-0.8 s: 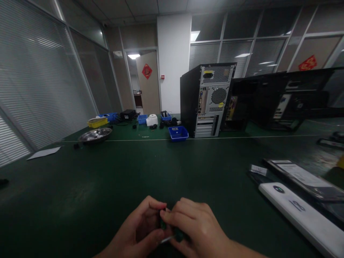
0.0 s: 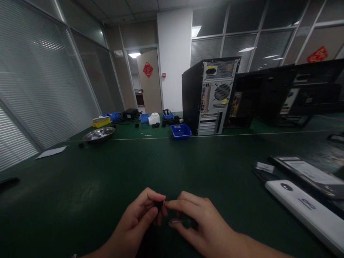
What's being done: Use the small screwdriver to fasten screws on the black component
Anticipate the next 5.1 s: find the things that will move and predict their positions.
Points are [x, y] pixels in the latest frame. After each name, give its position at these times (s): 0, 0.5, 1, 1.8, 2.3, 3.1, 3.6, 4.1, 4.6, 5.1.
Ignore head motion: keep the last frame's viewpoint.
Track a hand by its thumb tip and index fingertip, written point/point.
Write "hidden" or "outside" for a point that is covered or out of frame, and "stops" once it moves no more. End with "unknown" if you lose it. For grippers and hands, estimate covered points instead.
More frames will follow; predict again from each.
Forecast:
small green-and-black screwdriver: [183, 221] [186, 205] [185, 206] [186, 201] [181, 204] [180, 212] [181, 212] [181, 215] [181, 208] [180, 217]
small black plastic housing: [159, 206] [160, 205] [162, 208] [158, 200] [154, 199] [159, 209] [159, 208] [158, 210] [159, 207] [158, 202]
tiny green circuit board: [165, 212] [162, 206] [165, 212] [158, 200] [156, 198] [158, 208] [158, 207] [157, 208] [157, 205] [159, 197]
left hand: [160, 207]/[165, 204] [167, 212]/[175, 196] [167, 214]/[174, 202] [164, 206]/[168, 196] [160, 203]/[166, 194] [164, 214]/[170, 204] [164, 213]/[169, 203] [165, 214]/[170, 205] [164, 211]/[168, 198] [161, 199]/[161, 192]
right hand: [173, 224]/[164, 214] [175, 212]/[170, 201] [175, 209]/[169, 209] [175, 201]/[166, 196] [175, 207]/[167, 204] [172, 213]/[166, 219] [172, 213]/[166, 221] [173, 215]/[167, 223] [176, 210]/[165, 209] [174, 217]/[161, 207]

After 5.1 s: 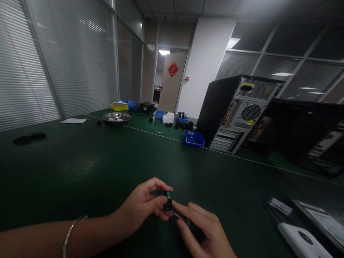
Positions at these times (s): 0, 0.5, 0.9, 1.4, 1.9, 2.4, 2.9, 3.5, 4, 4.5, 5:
small green-and-black screwdriver: [187, 224] [192, 214] [189, 221] [189, 222] [195, 215] [192, 216] [187, 231] [193, 222] [191, 226] [187, 236] [189, 229]
small black plastic housing: [168, 201] [166, 201] [165, 208] [167, 209] [171, 240] [161, 229] [164, 231] [171, 214] [172, 214] [171, 212] [158, 182]
tiny green circuit board: [169, 196] [166, 200] [167, 209] [167, 208] [170, 223] [172, 239] [172, 234] [176, 215] [176, 217] [174, 211] [172, 206]
left hand: [172, 200]/[171, 193] [171, 212]/[174, 203] [172, 218]/[178, 208] [173, 222]/[178, 209] [176, 257]/[183, 254] [175, 247]/[166, 230] [164, 247]/[168, 229] [178, 236]/[175, 206] [180, 234]/[174, 206] [180, 222]/[176, 208] [159, 177]/[166, 174]
right hand: [181, 222]/[169, 206] [185, 214]/[179, 220] [180, 217]/[180, 233] [180, 217]/[177, 232] [184, 208]/[181, 224] [181, 224]/[176, 221] [179, 245]/[174, 236] [178, 225]/[175, 216] [178, 228]/[175, 223] [172, 233]/[169, 220] [176, 231]/[169, 208]

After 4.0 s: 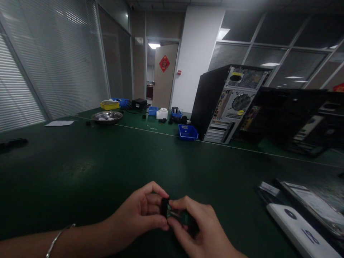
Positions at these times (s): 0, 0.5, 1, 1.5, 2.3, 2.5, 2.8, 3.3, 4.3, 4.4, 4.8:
small green-and-black screwdriver: [184, 218] [181, 228] [183, 221] [184, 208] [183, 214] [182, 214] [182, 213] [181, 216] [181, 210] [182, 211] [182, 213]
small black plastic housing: [164, 209] [164, 207] [150, 179] [161, 196] [160, 203] [160, 204] [160, 200] [162, 200] [159, 201] [160, 203] [160, 205]
tiny green circuit board: [169, 211] [167, 206] [165, 200] [163, 195] [161, 204] [159, 203] [159, 200] [159, 200] [159, 201] [160, 203] [160, 204]
left hand: [173, 227]/[167, 201] [172, 215]/[169, 202] [151, 174]/[159, 169] [164, 192]/[169, 192] [163, 212]/[172, 202] [165, 212]/[172, 204] [165, 209]/[172, 201] [165, 207]/[169, 197] [159, 208]/[174, 197] [160, 209]/[173, 200] [162, 208]/[172, 204]
right hand: [172, 222]/[168, 217] [166, 227]/[163, 214] [170, 224]/[163, 203] [176, 206]/[169, 208] [175, 210]/[171, 221] [174, 211]/[172, 224] [175, 211]/[171, 222] [175, 214]/[170, 224] [174, 209]/[172, 222] stops

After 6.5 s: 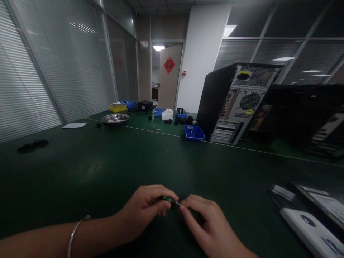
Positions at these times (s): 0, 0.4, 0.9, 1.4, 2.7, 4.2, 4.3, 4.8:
small green-and-black screwdriver: [190, 211] [190, 211] [193, 209] [191, 213] [189, 219] [190, 208] [189, 209] [190, 213]
small black plastic housing: [167, 201] [167, 201] [169, 229] [168, 224] [171, 211] [169, 195] [169, 194] [165, 198]
tiny green circuit board: [168, 200] [171, 206] [175, 213] [179, 221] [175, 210] hidden [168, 194] [165, 196]
left hand: [172, 205]/[180, 203] [167, 196]/[175, 200] [173, 225]/[181, 226] outside/[174, 222] [175, 230]/[178, 203] [170, 190]/[179, 191] [169, 188]/[179, 190] [170, 204]/[177, 196]
right hand: [180, 209]/[179, 222] [181, 209]/[179, 221] [184, 206]/[181, 218] [185, 230]/[178, 217] [178, 223]/[174, 216] [183, 206]/[179, 217] [182, 207]/[178, 218] [183, 210]/[179, 220]

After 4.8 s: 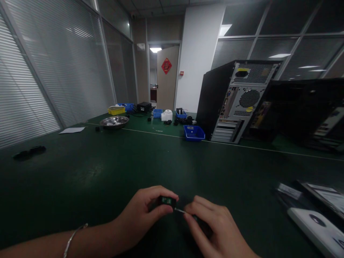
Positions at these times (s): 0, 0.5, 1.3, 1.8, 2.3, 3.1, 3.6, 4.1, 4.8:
small green-and-black screwdriver: [193, 218] [193, 219] [192, 217] [193, 212] [192, 217] [196, 210] [195, 212] [188, 233] [199, 209]
small black plastic housing: [167, 203] [170, 212] [166, 205] [170, 204] [168, 208] [171, 214] [171, 245] [170, 243] [175, 212]
tiny green circuit board: [167, 201] [170, 211] [166, 205] [169, 204] [169, 207] hidden hidden [176, 239] [182, 212]
left hand: [173, 209]/[180, 200] [176, 220]/[184, 210] [175, 218]/[178, 209] [172, 217]/[180, 198] [172, 214]/[184, 205] [174, 216]/[182, 219] [177, 237]/[183, 226] outside/[176, 235] [180, 237]/[181, 205]
right hand: [186, 216]/[182, 226] [186, 215]/[183, 226] [184, 215]/[181, 228] [185, 209]/[182, 219] [185, 214]/[183, 227] [185, 208]/[184, 222] [185, 210]/[182, 221] [186, 248]/[173, 239] [181, 220]/[182, 212]

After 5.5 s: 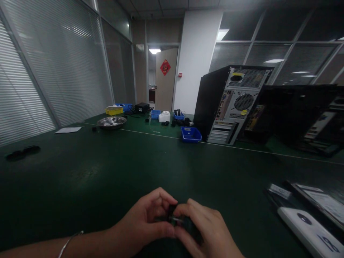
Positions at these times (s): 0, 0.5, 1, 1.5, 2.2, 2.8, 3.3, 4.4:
small green-and-black screwdriver: [186, 223] [180, 234] [194, 210] [186, 203] [186, 215] stops
small black plastic housing: [171, 213] [171, 210] [146, 167] [164, 195] [160, 202] [161, 202] [159, 197] [163, 201]
left hand: [178, 240]/[176, 210] [182, 229]/[181, 213] [148, 164]/[154, 163] [167, 195]/[173, 192] [166, 210]/[172, 201] [169, 211]/[172, 202] [169, 203]/[167, 189] [166, 206]/[173, 199]
right hand: [175, 228]/[174, 222] [174, 225]/[171, 219] [183, 212]/[176, 198] [183, 207]/[177, 204] [179, 218]/[167, 210] [180, 217]/[168, 211] [181, 216]/[167, 206] [181, 215]/[167, 205]

